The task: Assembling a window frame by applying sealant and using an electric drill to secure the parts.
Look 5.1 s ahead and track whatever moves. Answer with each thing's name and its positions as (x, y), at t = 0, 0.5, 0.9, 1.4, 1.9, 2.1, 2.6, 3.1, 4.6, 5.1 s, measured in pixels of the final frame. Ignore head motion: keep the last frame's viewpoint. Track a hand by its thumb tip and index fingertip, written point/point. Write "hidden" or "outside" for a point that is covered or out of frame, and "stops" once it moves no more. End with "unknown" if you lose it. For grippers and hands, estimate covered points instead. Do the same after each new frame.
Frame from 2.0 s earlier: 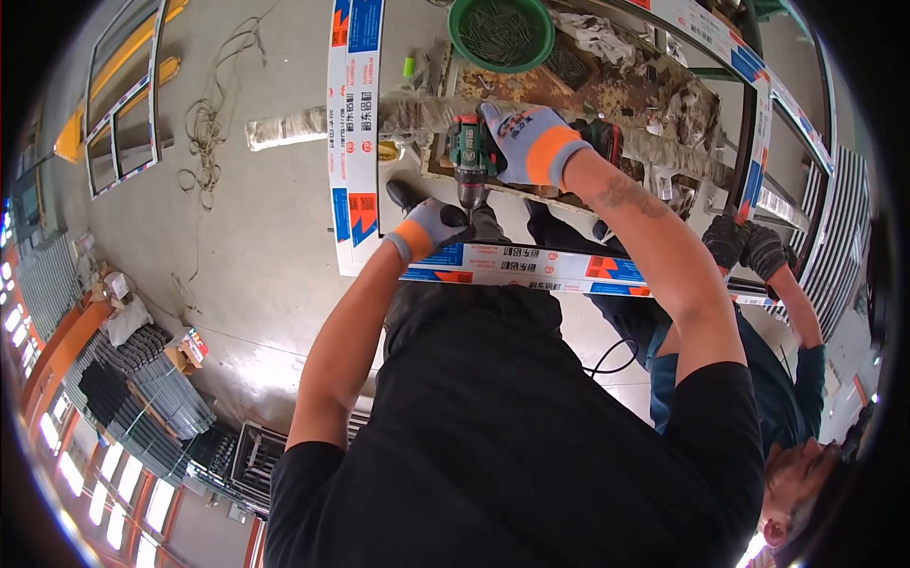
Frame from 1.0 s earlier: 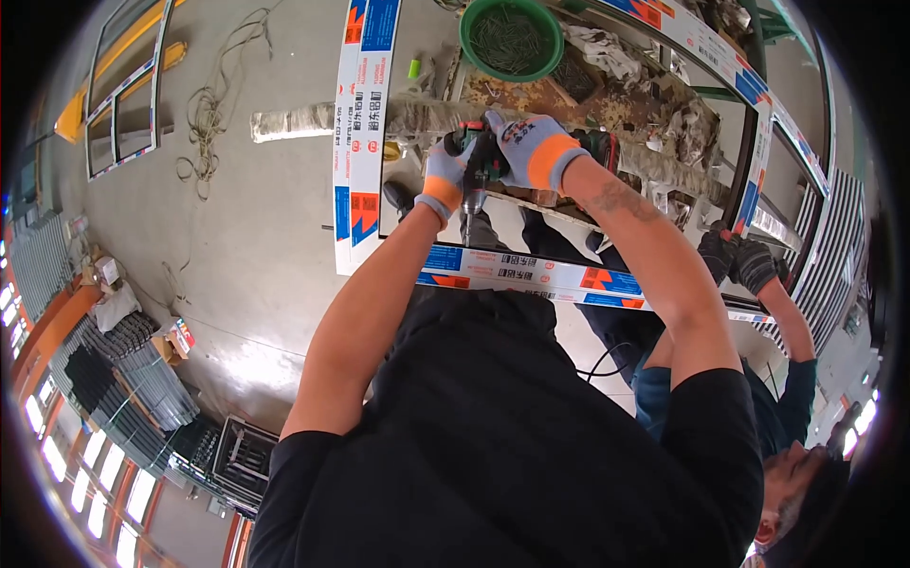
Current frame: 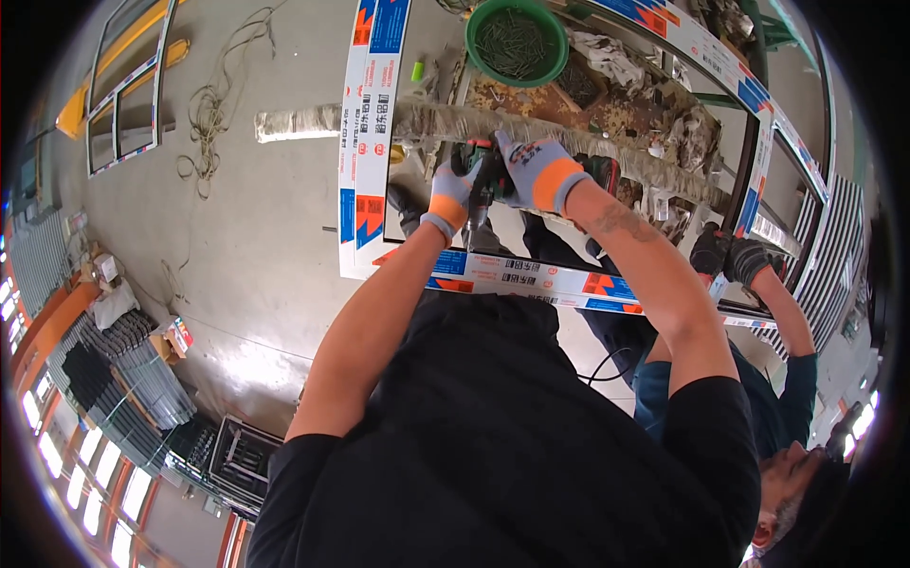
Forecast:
green cordless drill: (485, 173) (538, 169) (519, 169) (513, 173) (512, 176) (514, 176) (515, 173) (511, 171) stops
left hand: (490, 156)/(489, 146) (493, 165)/(468, 122) (398, 118)/(357, 76) (393, 119)/(358, 67) (394, 116)/(355, 66) (394, 115)/(353, 66) (397, 112)/(355, 67) (398, 107)/(360, 71) (443, 279)/(440, 250) (443, 276)/(439, 251)
right hand: (511, 189)/(503, 126) (517, 187)/(507, 169) (532, 196)/(506, 178) (532, 198)/(502, 184) (532, 205)/(496, 192) (533, 203)/(497, 192) (536, 197)/(502, 181) (531, 191)/(502, 175) (526, 199)/(502, 187) (522, 190)/(500, 184)

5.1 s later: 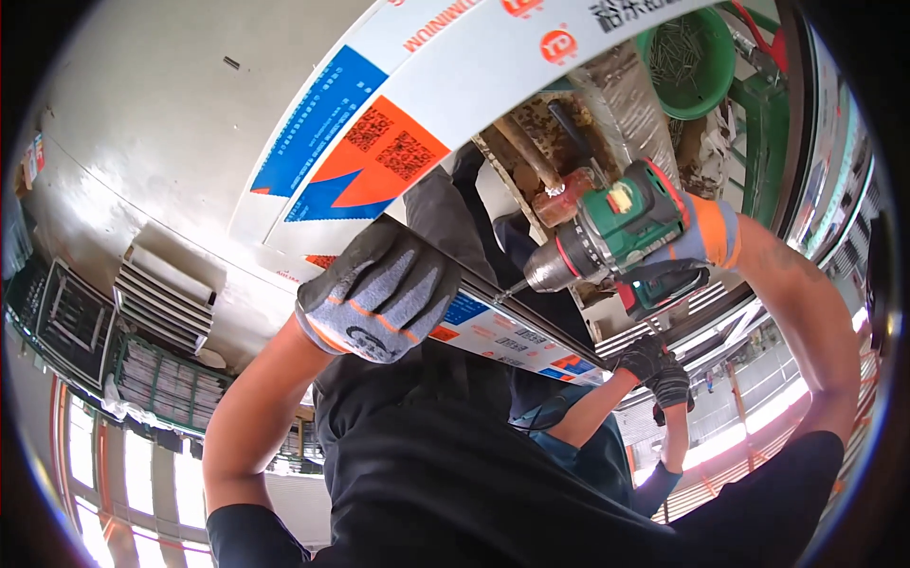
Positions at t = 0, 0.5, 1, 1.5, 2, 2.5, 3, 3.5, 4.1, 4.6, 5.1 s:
green cordless drill: (626, 227) (621, 234) (605, 238) (601, 243) (606, 243) (647, 198) (433, 264) (356, 234) (393, 204) (436, 183) (372, 138)
left hand: (418, 307)/(437, 266) (418, 311)/(443, 267) (418, 311)/(445, 267) (409, 319)/(444, 267) (417, 323)/(450, 275) (398, 290)/(410, 261) (212, 288)/(204, 253) unknown
right hand: (631, 283)/(595, 230) (605, 278)/(550, 223) (591, 307)/(538, 250) (593, 296)/(555, 250) (604, 299)/(562, 245) (614, 238)/(607, 193) (453, 270)/(500, 242) (375, 250)/(409, 231) (363, 241)/(408, 245) (413, 153)/(409, 158) (332, 112)/(351, 156)

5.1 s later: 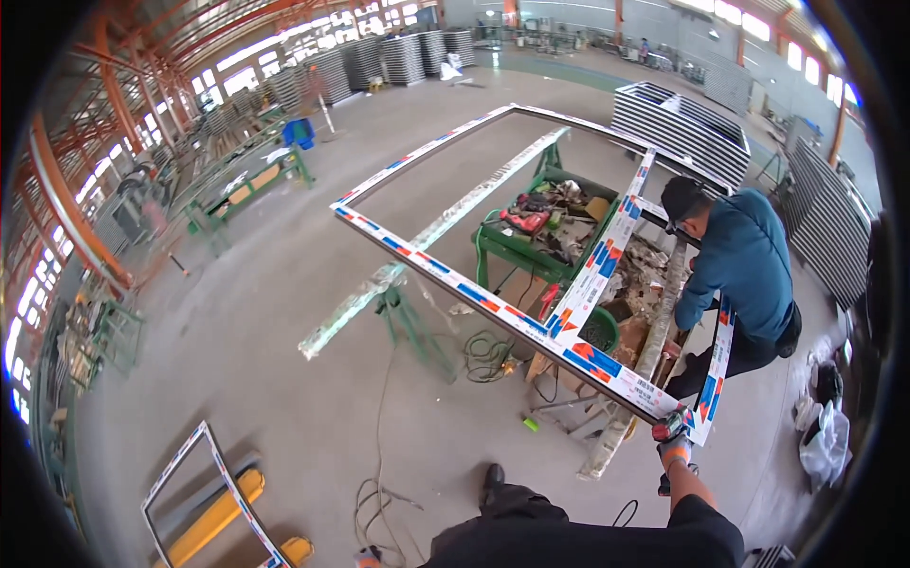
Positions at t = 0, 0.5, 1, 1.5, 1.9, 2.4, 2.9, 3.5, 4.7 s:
green cordless drill: (673, 429) (629, 476) (576, 500) (628, 316) (628, 334) (647, 384) (631, 344) stops
left hand: (365, 538)/(372, 539) (357, 425)/(355, 427) (485, 292)/(485, 282) (492, 297)/(489, 291) (480, 302)/(480, 294) (490, 311)/(488, 304) (492, 304)/(490, 301) (488, 282)/(485, 281) (460, 273)/(457, 269)
right hand: (666, 443)/(678, 434) (620, 489)/(635, 483) (557, 502)/(560, 508) (619, 328)/(633, 325) (621, 342)/(626, 350) (621, 402)/(626, 403) (624, 351)/(633, 350) (609, 364)/(622, 363) (604, 357)/(610, 363)

